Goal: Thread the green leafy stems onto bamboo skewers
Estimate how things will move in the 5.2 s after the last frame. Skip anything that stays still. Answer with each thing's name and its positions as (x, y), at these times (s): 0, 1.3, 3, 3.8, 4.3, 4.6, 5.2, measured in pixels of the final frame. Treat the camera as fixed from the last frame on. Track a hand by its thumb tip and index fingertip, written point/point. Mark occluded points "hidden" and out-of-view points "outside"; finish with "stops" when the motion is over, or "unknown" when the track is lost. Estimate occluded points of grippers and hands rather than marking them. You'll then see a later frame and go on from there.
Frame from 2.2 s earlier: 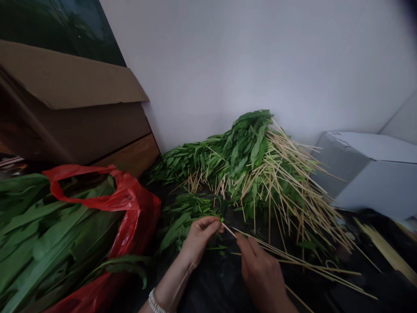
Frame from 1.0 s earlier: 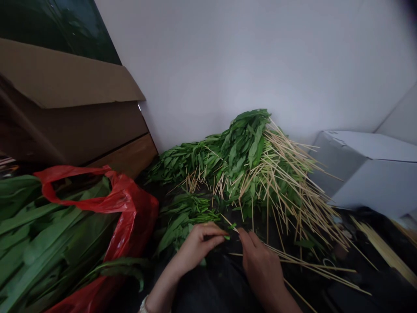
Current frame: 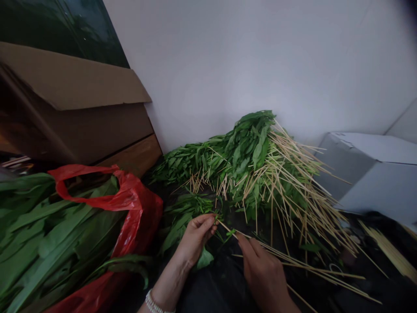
green stem with broad leaf: (206, 250) (206, 251) (214, 253) (213, 253) (214, 253) (215, 249) (213, 249)

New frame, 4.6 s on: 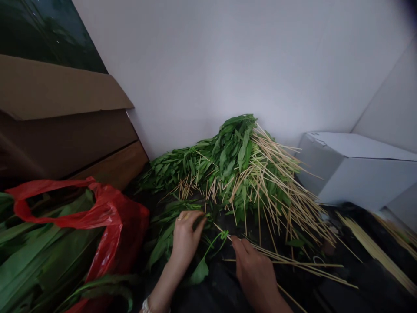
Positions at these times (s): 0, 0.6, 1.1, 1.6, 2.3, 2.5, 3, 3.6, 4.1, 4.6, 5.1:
bamboo skewer: (229, 238) (226, 238) (226, 239) (226, 239) (225, 243) (222, 246) (212, 258) (213, 258) (219, 249) (225, 242) (225, 243)
green stem with broad leaf: (205, 257) (202, 258) (202, 258) (202, 260) (204, 266) (203, 271) (196, 288) (196, 287) (199, 274) (202, 264) (203, 265)
green leafy stem: (188, 226) (190, 230) (191, 232) (193, 234) (198, 241) (197, 248) hidden hidden hidden hidden hidden
left hand: (206, 219)/(208, 216) (208, 222)/(208, 217) (210, 224)/(209, 220) (212, 227)/(211, 223) (218, 235)/(217, 237) (199, 216)/(205, 220) (205, 232)/(207, 232) (203, 232)/(205, 228) (201, 221)/(200, 217) (206, 225)/(208, 221) (208, 227)/(210, 224)
right hand: (244, 251)/(232, 239) (237, 250)/(229, 237) (237, 250)/(228, 238) (237, 253)/(228, 239) (236, 253)/(225, 240) (232, 254)/(224, 248) (222, 267)/(215, 260) (223, 266)/(215, 259) (228, 258)/(221, 251) (234, 253)/(226, 242) (233, 254)/(226, 243)

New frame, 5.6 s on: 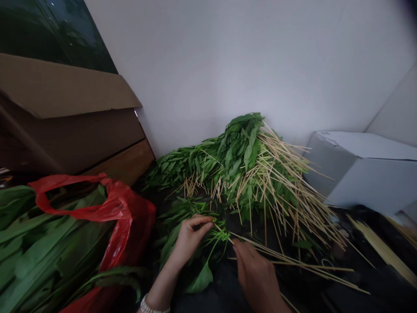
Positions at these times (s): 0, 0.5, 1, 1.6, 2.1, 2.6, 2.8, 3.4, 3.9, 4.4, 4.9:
bamboo skewer: (230, 241) (229, 241) (228, 244) (213, 263) (216, 261) (225, 247) (228, 243) (229, 242) (229, 243) (229, 244) (232, 239)
green stem with broad leaf: (207, 262) (207, 262) (207, 267) (201, 280) (199, 284) (204, 270) (206, 265) (207, 262) (206, 264) (207, 265) (208, 258)
green leafy stem: (197, 229) (198, 230) (201, 238) hidden hidden hidden hidden hidden hidden hidden hidden
green leafy stem: hidden hidden hidden (215, 237) (210, 236) (196, 241) (194, 239) (197, 242) (198, 244) (199, 247) (201, 243)
left hand: (213, 224)/(214, 221) (215, 227)/(214, 221) (219, 234)/(217, 233) (219, 233)/(223, 231) (219, 239)/(221, 224) (210, 226)/(208, 221) (206, 219)/(208, 216) (212, 226)/(215, 223) (214, 229)/(216, 225) (216, 230)/(215, 229) (210, 236)/(212, 231)
right hand: (238, 251)/(231, 240) (239, 251)/(231, 242) (237, 252)/(228, 245) (225, 274)/(216, 263) (226, 272)/(217, 262) (235, 257)/(226, 248) (237, 254)/(228, 244) (238, 253)/(230, 242) (238, 253)/(230, 243) (237, 255)/(229, 244) (241, 250)/(233, 242)

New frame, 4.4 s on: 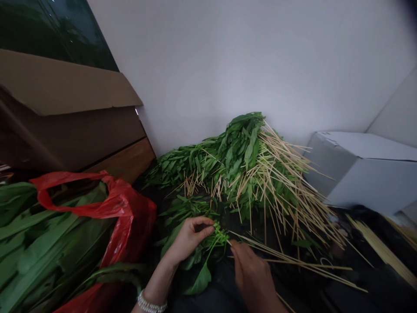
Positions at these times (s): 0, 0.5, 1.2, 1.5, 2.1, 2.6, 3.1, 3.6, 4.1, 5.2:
bamboo skewer: (229, 242) (232, 237) (239, 236) (221, 242) (221, 240) (225, 244) (225, 244) (214, 265) (216, 264) (227, 245)
green stem with broad leaf: (207, 263) (208, 256) (209, 252) (195, 258) (194, 262) (196, 260) (197, 259) (187, 269) (188, 268) (198, 260)
green leafy stem: hidden hidden hidden hidden hidden hidden hidden hidden (196, 219) (187, 215)
left hand: (216, 228)/(216, 228) (210, 235)/(212, 229) (180, 216)/(192, 199) (217, 241)/(217, 236) (222, 245)/(222, 241) (216, 232)/(214, 229) (214, 228)/(214, 226) (206, 220)/(208, 217) (210, 221)/(207, 232) (201, 213)/(200, 210)
right hand: (237, 253)/(229, 243) (241, 248)/(232, 240) (247, 251)/(238, 241) (231, 251)/(221, 247) (232, 254)/(222, 248) (233, 252)/(223, 248) (234, 251)/(224, 248) (222, 269)/(216, 278) (224, 268)/(216, 274) (233, 252)/(224, 251)

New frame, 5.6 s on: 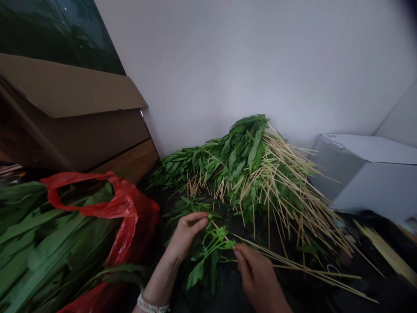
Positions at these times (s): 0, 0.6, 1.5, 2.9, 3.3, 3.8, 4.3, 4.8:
green leafy stem: (195, 221) (197, 224) (195, 227) (196, 230) (197, 232) hidden hidden hidden
green leafy stem: hidden hidden hidden hidden hidden (200, 230) (194, 222) (196, 225)
left hand: (209, 220)/(209, 216) (212, 223)/(212, 219) (211, 224)/(212, 228) (213, 226)/(212, 232) (214, 227)/(213, 232) (216, 235)/(218, 233) (207, 221)/(208, 217) (211, 225)/(211, 219)

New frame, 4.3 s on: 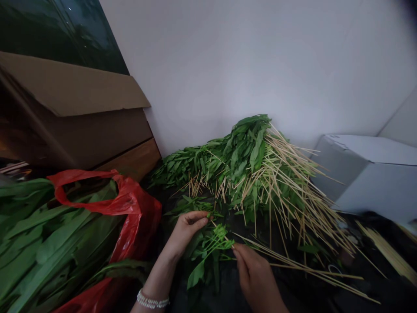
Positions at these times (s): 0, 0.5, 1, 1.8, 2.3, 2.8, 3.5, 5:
bamboo skewer: (231, 246) (232, 246) (231, 246) (229, 248) (215, 275) (215, 275) (232, 247) (231, 248)
green stem with broad leaf: (203, 261) (203, 262) (203, 262) (200, 264) (187, 276) (186, 275) (202, 262) (201, 262)
green leafy stem: (196, 220) (198, 223) (198, 225) (198, 229) hidden hidden hidden hidden
green leafy stem: hidden hidden hidden hidden (213, 260) (213, 260) (195, 244) (196, 247)
left hand: (209, 220)/(209, 215) (213, 223)/(213, 218) (213, 224)/(213, 220) (213, 225)/(215, 226) (216, 256)/(219, 256) (214, 260)/(218, 256) (207, 221)/(211, 218) (214, 225)/(217, 223)
right hand: (239, 253)/(228, 250) (239, 252)/(228, 251) (238, 252)/(228, 253) (237, 254)/(227, 254) (227, 280)/(215, 274) (225, 280)/(215, 271) (239, 257)/(229, 249) (238, 255)/(228, 251)

